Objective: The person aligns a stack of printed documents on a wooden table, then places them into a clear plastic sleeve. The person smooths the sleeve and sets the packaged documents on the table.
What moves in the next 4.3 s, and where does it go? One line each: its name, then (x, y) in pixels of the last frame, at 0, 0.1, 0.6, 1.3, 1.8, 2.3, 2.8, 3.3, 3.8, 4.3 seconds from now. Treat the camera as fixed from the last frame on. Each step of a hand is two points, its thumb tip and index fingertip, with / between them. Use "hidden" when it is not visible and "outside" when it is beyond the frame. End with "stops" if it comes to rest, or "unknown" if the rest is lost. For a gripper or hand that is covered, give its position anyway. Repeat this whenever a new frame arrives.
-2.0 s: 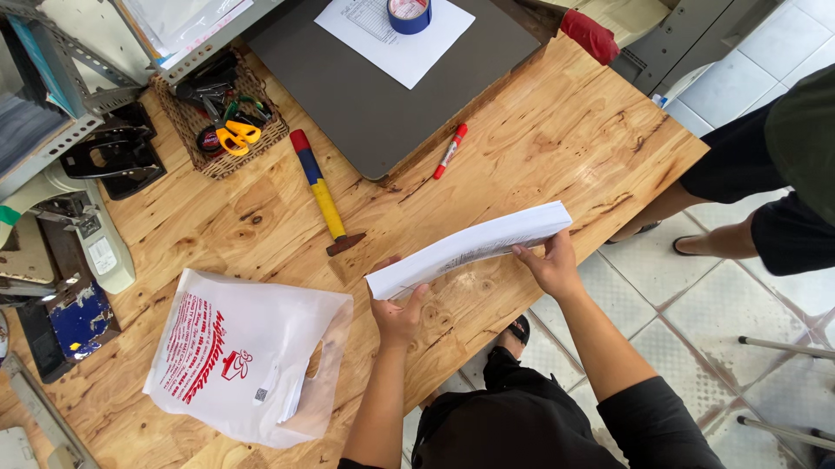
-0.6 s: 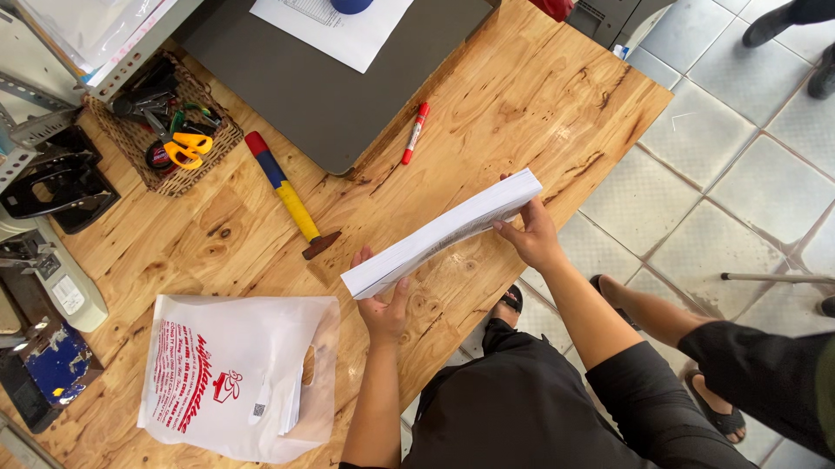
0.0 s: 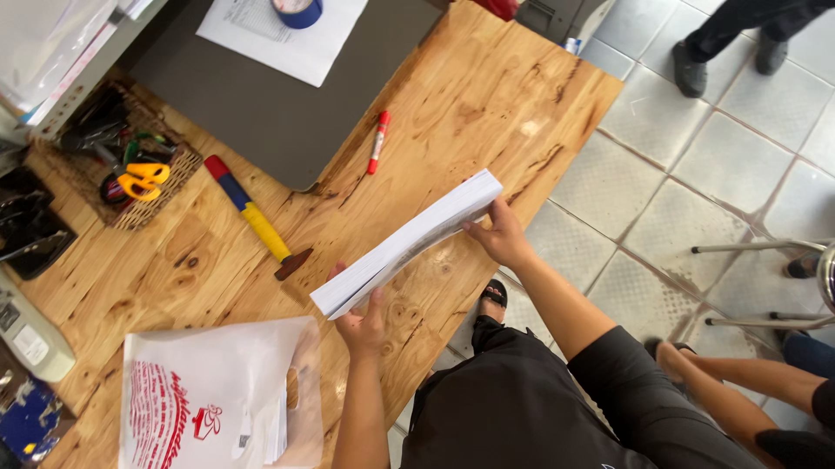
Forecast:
stack of printed documents: (407, 244) (406, 241) (421, 235) (424, 232) (421, 235) (421, 236) (424, 237) (426, 238) (425, 238) (432, 233)
left hand: (378, 289)/(339, 268) (376, 289)/(344, 269) (375, 288)/(357, 280) (372, 288)/(356, 281) (371, 290)/(357, 283) (370, 292)/(357, 284) (373, 291)/(358, 284) (373, 293)/(359, 285) (376, 287)/(360, 280) (379, 287)/(366, 284)
right hand: (464, 225)/(472, 190) (466, 220)/(470, 193) (474, 217)/(474, 187) (478, 217)/(476, 199) (479, 221)/(476, 205) (479, 222)/(474, 204) (480, 221)/(476, 203) (483, 224)/(479, 207) (482, 220)/(474, 188) (484, 217)/(475, 201)

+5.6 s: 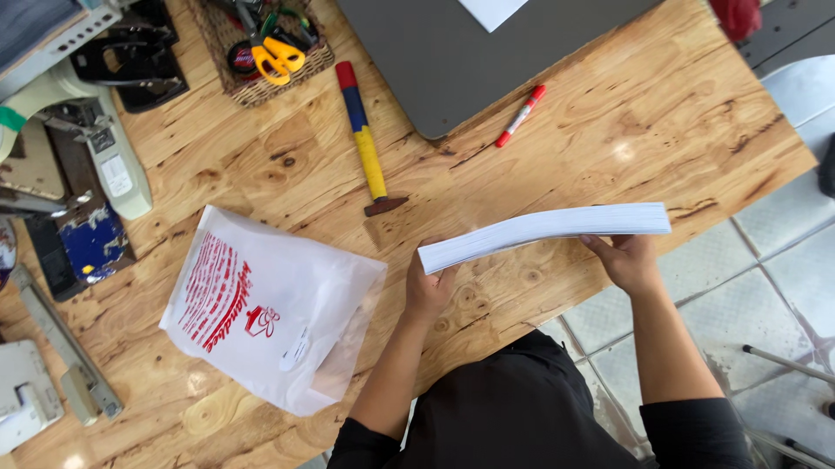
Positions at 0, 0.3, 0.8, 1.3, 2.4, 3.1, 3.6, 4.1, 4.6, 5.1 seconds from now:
stack of printed documents: (543, 227) (533, 224) (543, 229) (530, 246) (531, 247) (532, 247) (534, 246) (533, 245) (540, 247) (553, 221)
left hand: (459, 258)/(446, 241) (456, 254)/(443, 242) (472, 241)/(459, 212) (474, 248)/(453, 229) (475, 248)/(446, 228) (476, 247)/(446, 226) (477, 249)/(449, 226) (478, 248)/(450, 224) (481, 239)/(457, 214) outside
right hand: (583, 236)/(590, 213) (579, 234)/(582, 219) (611, 249)/(607, 232) (584, 257)/(582, 253) (585, 257)/(583, 252) (585, 258)/(583, 252) (589, 258)/(587, 251) (587, 258)/(587, 252) (592, 263)/(591, 251) (610, 234)/(606, 233)

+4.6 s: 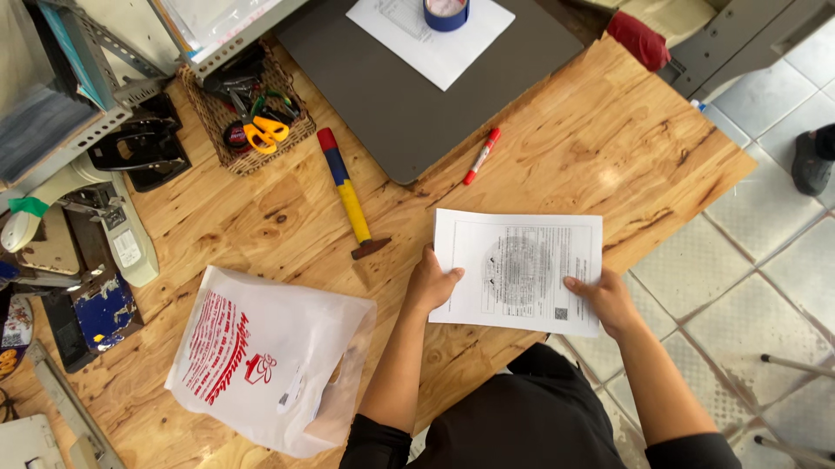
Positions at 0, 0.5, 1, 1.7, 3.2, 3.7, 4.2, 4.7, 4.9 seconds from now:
stack of printed documents: (517, 271) (531, 246) (530, 249) (535, 241) (599, 278) stops
clear plastic sleeve: hidden hidden hidden (287, 33) (420, 252) (405, 225) (420, 224) (419, 231) (412, 232)
left hand: (461, 269)/(437, 249) (400, 19)/(388, 16) outside (252, 68)/(221, 57) (361, 245)/(363, 245) (337, 222)/(311, 219) (465, 300)/(461, 288) (442, 279)/(439, 274) (429, 267)/(428, 260)
right hand: (568, 281)/(567, 270) (584, 253)/(582, 252) (585, 255)/(584, 247) (586, 245)/(585, 246) (648, 305)/(649, 294) stops

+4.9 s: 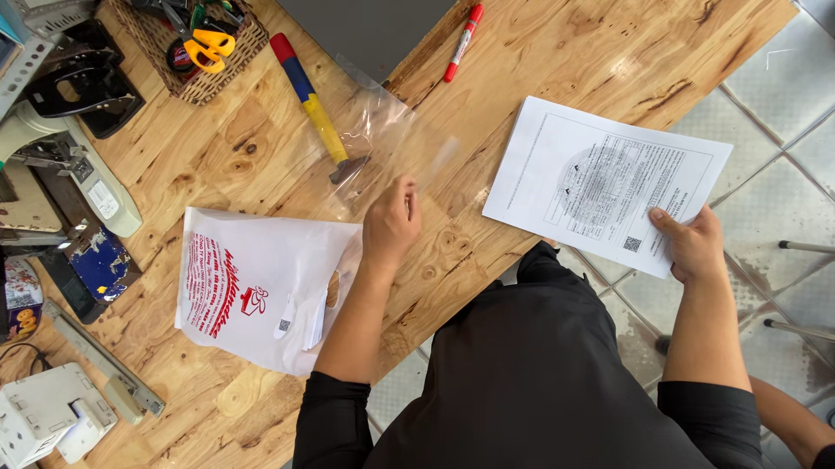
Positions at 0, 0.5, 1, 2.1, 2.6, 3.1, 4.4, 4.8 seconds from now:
stack of printed documents: (604, 186) (603, 186) (600, 187) (593, 181) (585, 187) (574, 191) (594, 195) (606, 191)
clear plastic sleeve: (389, 156) (400, 174) (398, 175) (390, 177) (384, 178) (378, 184) (395, 198) (388, 184)
left hand: (412, 194)/(411, 186) (490, 228)/(485, 201) (492, 220)/(484, 203) (430, 197)/(433, 186) (438, 196)/(419, 193) (442, 195)/(434, 192) (450, 225)/(459, 190) (446, 217)/(449, 209)
right hand: (653, 212)/(660, 192) (653, 213)/(658, 193) (652, 213)/(658, 195) (642, 214)/(651, 191) (637, 219)/(645, 198) (624, 222)/(635, 198) (651, 222)/(659, 195) (660, 218)/(654, 197)

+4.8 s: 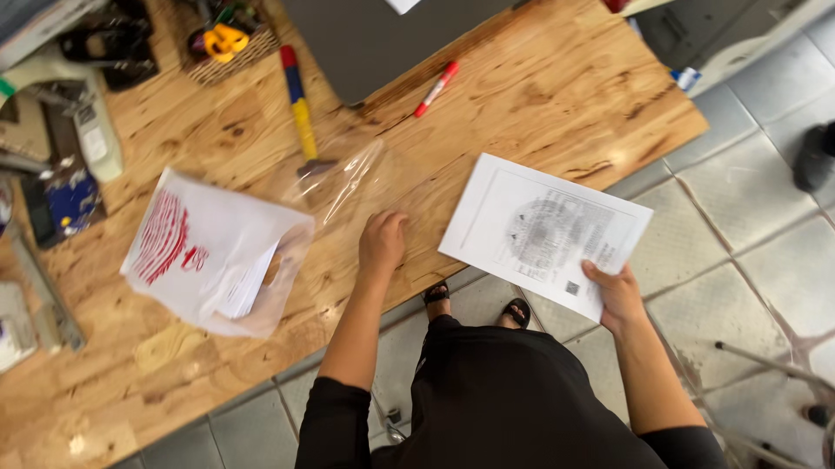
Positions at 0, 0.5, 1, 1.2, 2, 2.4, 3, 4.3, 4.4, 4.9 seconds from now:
stack of printed documents: (544, 234) (518, 258) (491, 255) (493, 251) (485, 232) (485, 233) (490, 226) (484, 215) (482, 216) (472, 217)
clear plastic sleeve: (355, 185) (346, 185) (354, 177) (353, 179) (346, 192) (346, 190) (351, 186) (357, 166) stops
left hand: (400, 226)/(404, 219) (406, 213)/(396, 206) (397, 201)/(385, 182) (398, 214)/(391, 193) (387, 239)/(390, 230) (383, 245)/(392, 229) (394, 247)/(406, 227) (385, 244)/(374, 245) (371, 245)/(382, 248) (386, 228)/(395, 231)
right hand: (584, 265)/(584, 248) (573, 278)/(567, 260) (540, 265)/(535, 249) (541, 262)/(537, 245) (531, 253)/(528, 239) (529, 254)/(527, 238) (525, 252)/(529, 237) (521, 245)/(526, 231) (518, 244)/(521, 231) (510, 243)/(517, 229)

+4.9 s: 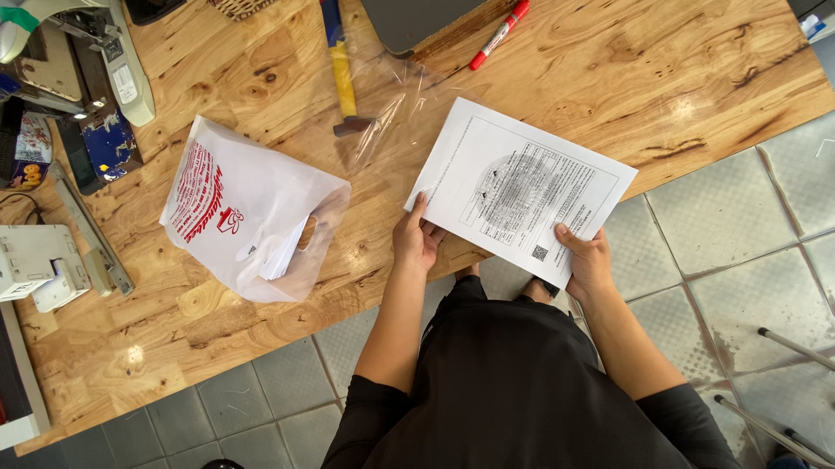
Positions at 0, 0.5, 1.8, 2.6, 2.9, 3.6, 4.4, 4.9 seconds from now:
stack of printed documents: (518, 191) (520, 191) (520, 196) (523, 202) (518, 198) (521, 198) (527, 188) (510, 158)
clear plastic sleeve: (391, 124) (396, 130) (419, 148) (452, 170) (465, 175) (508, 193) (512, 181) (494, 168)
left hand: (420, 195)/(429, 196) (418, 204)/(432, 203) (424, 205)/(445, 198) (492, 225)/(480, 211) (506, 228)/(504, 220) (495, 220)/(496, 214) (551, 161)/(576, 72) (474, 133)/(493, 84)
right hand: (558, 227)/(568, 209) (562, 227)/(570, 209) (560, 230)/(565, 214) (561, 234)/(573, 216) (555, 227)/(568, 208) (556, 228)/(570, 209) (562, 217)/(574, 186) (532, 201)/(536, 131)

